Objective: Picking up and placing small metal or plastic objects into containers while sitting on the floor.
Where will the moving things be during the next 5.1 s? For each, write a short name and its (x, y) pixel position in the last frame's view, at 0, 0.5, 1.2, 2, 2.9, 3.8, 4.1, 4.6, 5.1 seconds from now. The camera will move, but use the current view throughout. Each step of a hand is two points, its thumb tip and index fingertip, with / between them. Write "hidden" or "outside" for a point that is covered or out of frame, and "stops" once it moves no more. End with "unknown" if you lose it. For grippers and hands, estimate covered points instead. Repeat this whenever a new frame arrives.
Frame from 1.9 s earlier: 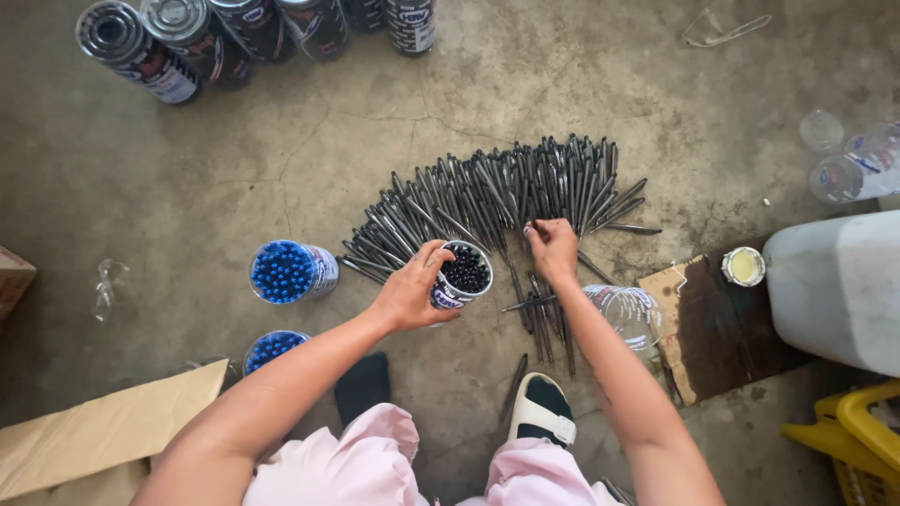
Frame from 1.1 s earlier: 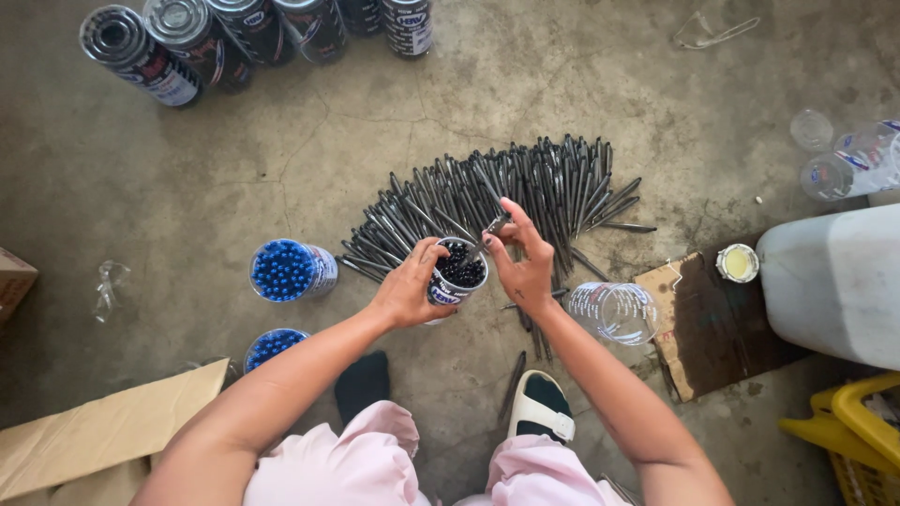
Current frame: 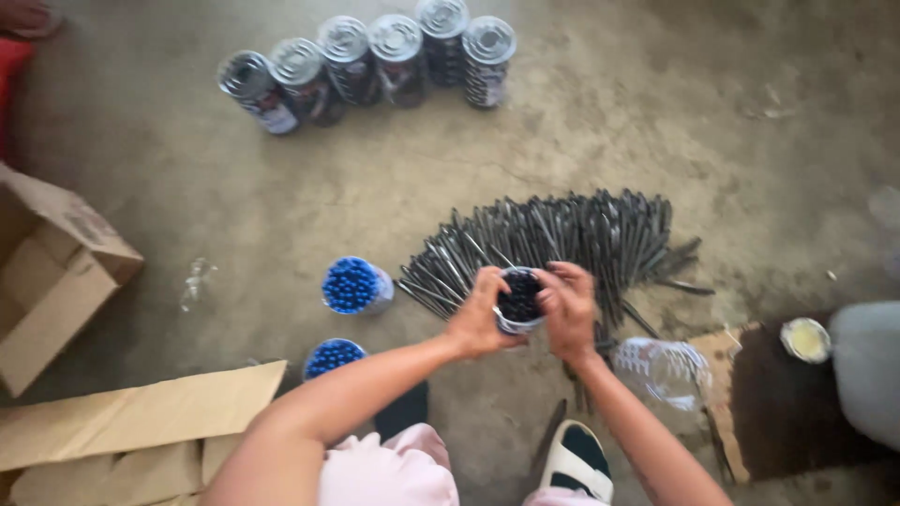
printed plastic tub of black pens: (519, 301) (528, 329) (530, 345) (529, 336) (529, 336) (536, 330) stops
few black pens: hidden hidden (591, 297) (539, 300) (541, 325) hidden hidden hidden hidden
left hand: (526, 340)/(508, 289) (504, 362)/(554, 319) (511, 378)/(551, 324) (553, 276)/(555, 258) (535, 332)/(534, 320) (523, 345)/(533, 327) (530, 331)/(535, 317) (536, 281)/(540, 276) (534, 289)/(539, 285)
right hand: (546, 292)/(540, 272) (578, 305)/(593, 284) (583, 308)/(594, 311) (546, 307)/(551, 283) (556, 326)/(553, 309) (587, 302)/(583, 282) (573, 278)/(591, 263) (579, 295)/(582, 297) (567, 310)/(577, 312)

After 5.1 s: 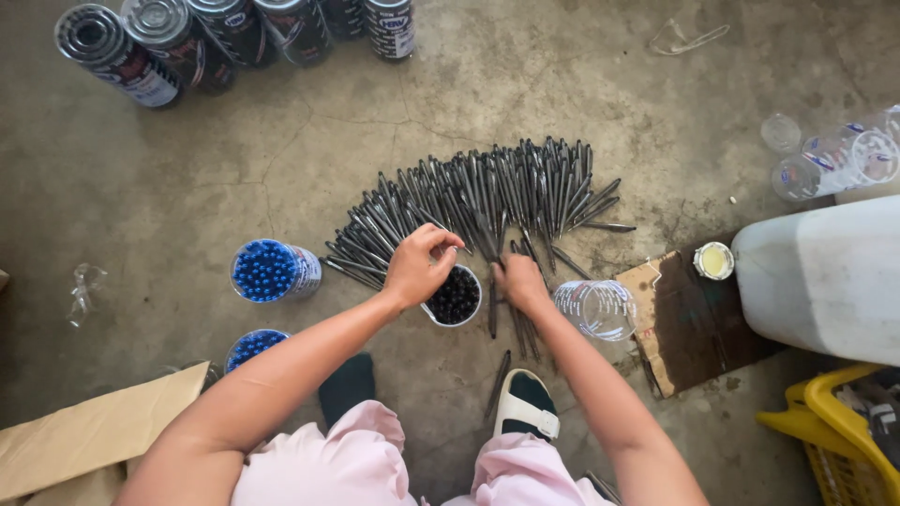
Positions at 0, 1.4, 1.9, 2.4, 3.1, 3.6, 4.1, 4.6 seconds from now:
printed plastic tub of black pens: (453, 297) (453, 297) (453, 288) (443, 294) (454, 304) (490, 284) (473, 269) (446, 301)
black pen: (499, 264) (468, 306) (445, 289) hidden hidden hidden hidden hidden
left hand: (454, 251)/(458, 246) (432, 320)/(465, 296) (432, 310)/(442, 295) (431, 328)/(438, 258) (452, 321)/(462, 262) (421, 218)/(471, 212) (429, 227)/(471, 234) (463, 307)/(439, 258)
right hand: (494, 266)/(504, 267) (449, 320)/(449, 305) (451, 318)/(446, 305) (415, 328)/(418, 292) (460, 316)/(488, 246) (522, 270)/(497, 256) (486, 263)/(497, 233) (440, 324)/(470, 264)

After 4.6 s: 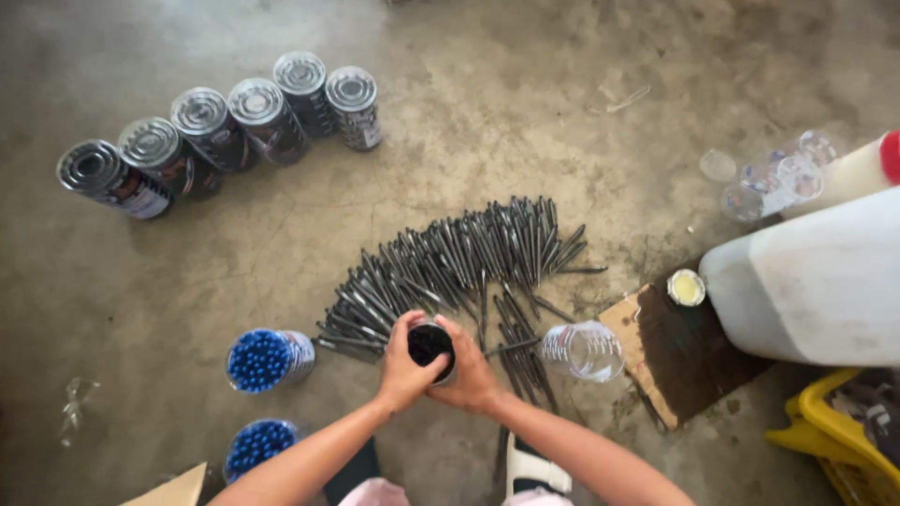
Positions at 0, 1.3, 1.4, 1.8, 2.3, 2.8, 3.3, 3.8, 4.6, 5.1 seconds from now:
printed plastic tub of black pens: (429, 349) (441, 346) (441, 346) (441, 346) (441, 346) (441, 346) (441, 346) (441, 346) (434, 341) (446, 338)
few black pens: hidden (497, 312) (494, 304) (461, 316) (451, 335) hidden hidden hidden hidden hidden
black pen: hidden hidden hidden hidden hidden (493, 306) (448, 334) (437, 345) hidden hidden
left hand: (448, 354)/(420, 310) (423, 302)/(418, 288) (432, 303)/(423, 281) (467, 307)/(467, 286) (447, 348)/(449, 340) (447, 335)/(442, 330) (426, 346)/(427, 340) (423, 344)/(426, 336) (428, 355)/(438, 315) (435, 369)/(455, 344)
right hand: (428, 374)/(448, 311) (493, 322)/(503, 316) (491, 310)/(500, 305) (460, 311)/(460, 301) (480, 326)/(465, 311) (495, 327)/(494, 313) (452, 334)/(447, 306) (444, 350)/(440, 338) (456, 369)/(443, 346) (499, 339)/(508, 304)

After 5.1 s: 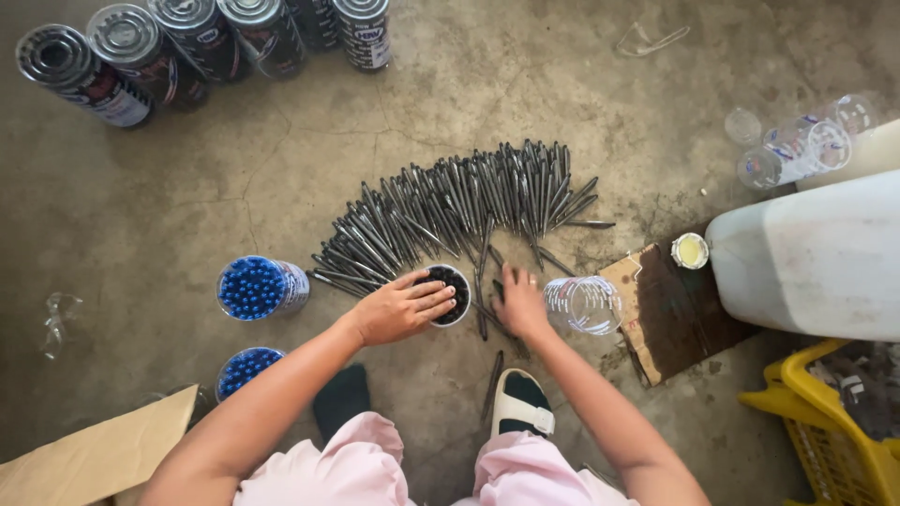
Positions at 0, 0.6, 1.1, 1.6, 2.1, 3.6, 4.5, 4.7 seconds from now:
printed plastic tub of black pens: (443, 295) (421, 264) (255, 216) (258, 229) stops
clear printed plastic tub: (584, 304) (563, 296) (469, 285) (416, 311) (438, 331) (431, 328) stops
small bunch of black pens: hidden hidden hidden hidden (505, 310) (479, 269) (453, 269) (429, 247)
left hand: (429, 326)/(453, 302) (428, 302)/(435, 234) (284, 232)/(240, 179) (403, 313)/(418, 261) (442, 351)/(451, 294) (426, 334)/(443, 287) (430, 246)/(444, 229) (413, 234)/(422, 223)
right hand: (495, 299)/(508, 264) (549, 311)/(575, 263) (487, 319)/(490, 233) (434, 349)/(432, 263) (492, 342)/(529, 289) (503, 291)/(513, 283) (455, 296)/(467, 295) (456, 300)/(458, 282)

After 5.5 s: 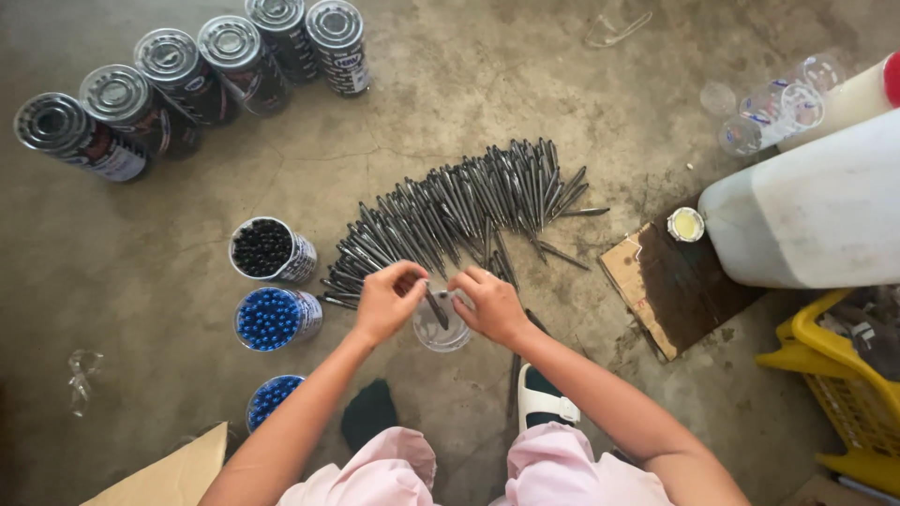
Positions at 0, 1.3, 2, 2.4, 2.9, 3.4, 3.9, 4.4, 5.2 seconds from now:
clear printed plastic tub: (442, 322) (430, 348) (437, 330) (446, 318) (447, 325) (427, 333) (433, 321) (435, 316) (449, 327)
small bunch of black pens: hidden hidden hidden (509, 269) (489, 262) (514, 255) (494, 265) (455, 304) hidden
left hand: (425, 286)/(426, 280) (451, 341)/(427, 296) (455, 331)/(429, 287) (461, 326)/(437, 277) (462, 331)/(439, 284) (446, 343)/(421, 285) (447, 340)/(430, 280) (449, 333)/(425, 276) (453, 363)/(452, 295)
right hand: (455, 300)/(454, 287) (499, 275)/(494, 266) (498, 280)/(505, 252) (503, 267)/(511, 266) (491, 264)/(497, 255) (515, 260)/(518, 254) (520, 241)/(516, 228) (471, 299)/(467, 294) (458, 335)/(452, 321)

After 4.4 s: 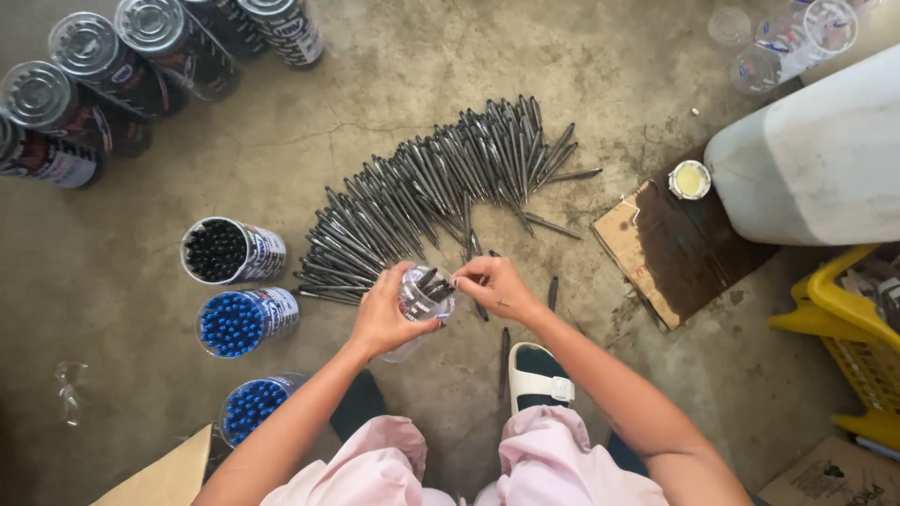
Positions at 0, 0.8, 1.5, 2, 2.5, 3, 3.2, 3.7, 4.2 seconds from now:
clear printed plastic tub: (420, 305) (437, 316) stops
pair of black pens: hidden (510, 274) (492, 266) (509, 290) (453, 285) hidden hidden hidden hidden
left hand: (436, 322)/(408, 263) (442, 354)/(438, 281) (441, 342)/(431, 279) stops
right hand: (460, 284)/(456, 278) (448, 322)/(441, 307) (483, 245)/(485, 230) (496, 262)/(493, 250) (463, 257)/(457, 246) (464, 273)/(458, 258) (470, 246)/(472, 237) (449, 255)/(454, 253) (490, 260)/(496, 251)

